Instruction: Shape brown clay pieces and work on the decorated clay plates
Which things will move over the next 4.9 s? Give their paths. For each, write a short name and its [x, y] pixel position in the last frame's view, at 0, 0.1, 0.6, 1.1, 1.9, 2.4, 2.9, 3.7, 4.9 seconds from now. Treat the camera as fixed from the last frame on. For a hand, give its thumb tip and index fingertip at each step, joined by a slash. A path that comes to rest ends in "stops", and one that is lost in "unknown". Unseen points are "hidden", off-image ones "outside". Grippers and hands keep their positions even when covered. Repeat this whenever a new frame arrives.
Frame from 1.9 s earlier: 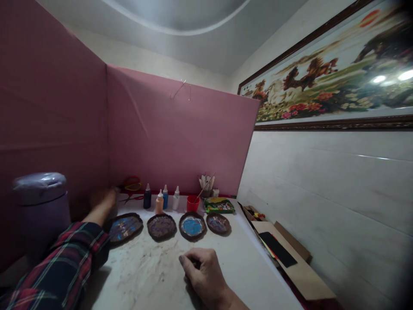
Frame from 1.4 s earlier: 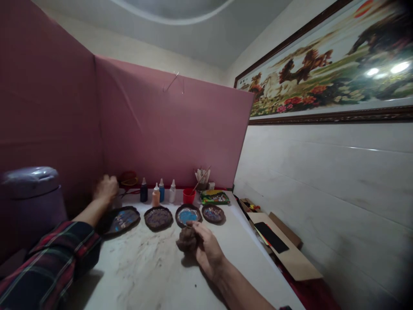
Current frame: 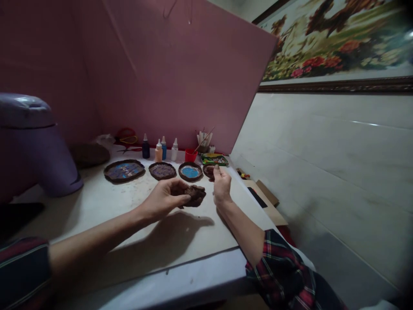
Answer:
lump of brown clay: [194, 195] [203, 199] [194, 198] [172, 268] [161, 178] [171, 193] [173, 190] [193, 267] [193, 264]
left hand: [193, 198]/[192, 192] [201, 203]/[200, 197] [194, 201]/[190, 195] [168, 275]/[176, 270] [164, 175]/[162, 170] [172, 194]/[170, 187] [175, 195]/[175, 179] [193, 270]/[206, 260] [193, 275]/[205, 267]
right hand: [216, 164]/[207, 168] [216, 164]/[207, 168] [217, 164]/[208, 168] [215, 165]/[207, 169] [186, 185]/[190, 190] [173, 198]/[175, 191] [175, 194]/[178, 189] [196, 174]/[192, 184] [194, 175]/[192, 187]

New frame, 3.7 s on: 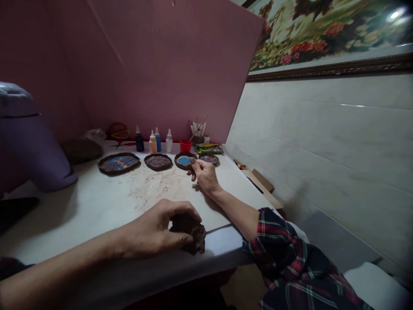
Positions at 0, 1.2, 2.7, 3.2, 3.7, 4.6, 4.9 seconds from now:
lump of brown clay: [194, 237] [193, 236] [196, 239] [136, 164] [133, 164] [170, 183] [169, 176]
left hand: [193, 240]/[205, 230] [194, 246]/[205, 237] [198, 242]/[204, 228] [142, 160]/[133, 156] [139, 158]/[131, 156] [172, 178]/[168, 175] [168, 173]/[164, 169]
right hand: [192, 159]/[188, 170] [190, 160]/[188, 172] [189, 161]/[186, 172] [172, 204]/[162, 195] [161, 216]/[150, 193] [173, 159]/[172, 156] [175, 158]/[173, 159]

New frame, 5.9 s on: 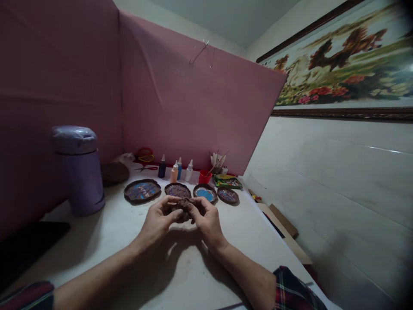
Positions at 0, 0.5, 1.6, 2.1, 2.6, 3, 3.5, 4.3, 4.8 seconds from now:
lump of brown clay: [184, 209] [185, 206] [176, 215] [164, 221] [166, 227] [186, 218] [203, 222] [170, 227] [165, 232]
left hand: [186, 211]/[183, 204] [183, 202]/[182, 195] [183, 202]/[182, 201] [182, 200]/[172, 208] [184, 203]/[173, 218] [174, 193]/[192, 200] [179, 197]/[187, 201] [175, 198]/[187, 204] [178, 198]/[168, 225]
right hand: [187, 204]/[187, 203] [195, 198]/[194, 200] [187, 208]/[181, 205] [197, 203]/[187, 205] [188, 213]/[179, 217] [173, 233]/[181, 196] [194, 213]/[188, 223] [165, 270]/[163, 229] [185, 233]/[177, 226]

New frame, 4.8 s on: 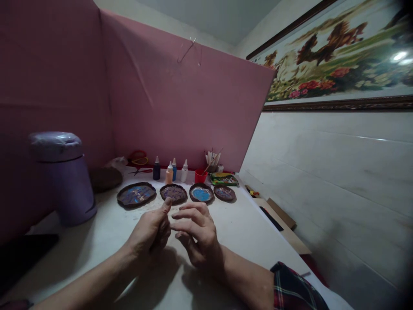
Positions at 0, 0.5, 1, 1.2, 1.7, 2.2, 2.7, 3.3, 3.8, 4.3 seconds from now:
lump of brown clay: [159, 236] [179, 219] [192, 217] [196, 225] [164, 225] [159, 234] [177, 216] [189, 221] [180, 227] [173, 232]
left hand: [172, 200]/[162, 228] [164, 197]/[189, 203] [176, 200]/[187, 211] [180, 204]/[186, 214] [168, 200]/[180, 208] [171, 198]/[162, 229] [164, 197]/[183, 206] [171, 198]/[185, 204] [176, 200]/[191, 219] [186, 210]/[189, 217]
right hand: [179, 235]/[170, 229] [168, 235]/[173, 201] [195, 201]/[186, 211] [192, 199]/[190, 229] [172, 254]/[163, 222] [182, 223]/[173, 219] [170, 231]/[178, 198] [176, 224]/[178, 211] [163, 247]/[173, 218] [183, 222]/[178, 219]

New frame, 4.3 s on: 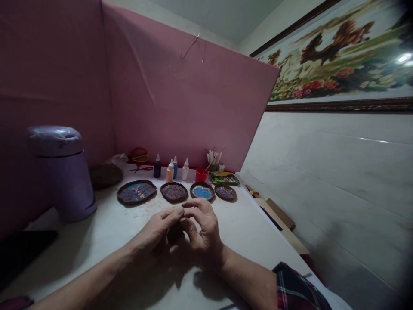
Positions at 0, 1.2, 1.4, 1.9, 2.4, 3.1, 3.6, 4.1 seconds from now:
lump of brown clay: [175, 231] [201, 213] [194, 225] [176, 225] [162, 229] [162, 227] [168, 219] [179, 216]
left hand: [188, 209]/[191, 216] [171, 197]/[187, 205] [176, 200]/[187, 211] [176, 201]/[187, 211] [172, 196]/[170, 224] [169, 196]/[174, 213] [164, 193]/[170, 218] [158, 193]/[189, 198]
right hand: [185, 220]/[180, 217] [189, 209]/[189, 205] [184, 213]/[187, 225] [177, 237]/[173, 209] [190, 212]/[180, 215] [186, 215]/[181, 213] [177, 226]/[172, 211] [172, 235]/[180, 198]

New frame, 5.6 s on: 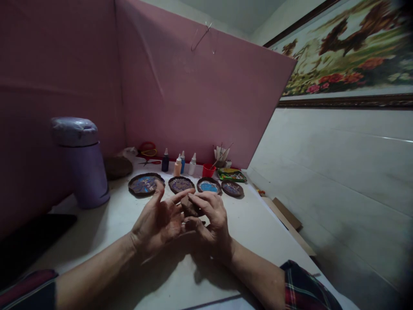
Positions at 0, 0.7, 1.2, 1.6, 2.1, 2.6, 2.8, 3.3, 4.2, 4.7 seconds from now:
lump of brown clay: [191, 207] [166, 222] [189, 211] [204, 211] [187, 230] [189, 228] [190, 227] [192, 226] [189, 213] [186, 207]
left hand: [165, 183]/[194, 188] [173, 184]/[167, 218] [173, 186]/[196, 198] [178, 186]/[205, 198] [194, 199]/[202, 220] [209, 226]/[208, 235] [209, 221]/[207, 231] unknown
right hand: [189, 218]/[189, 196] [197, 208]/[187, 203] [200, 211]/[191, 196] [194, 207]/[191, 200] [177, 242]/[178, 250] [176, 244]/[175, 253] [178, 248]/[175, 254] [200, 209]/[195, 242] [210, 199]/[192, 189] [185, 213]/[185, 200]

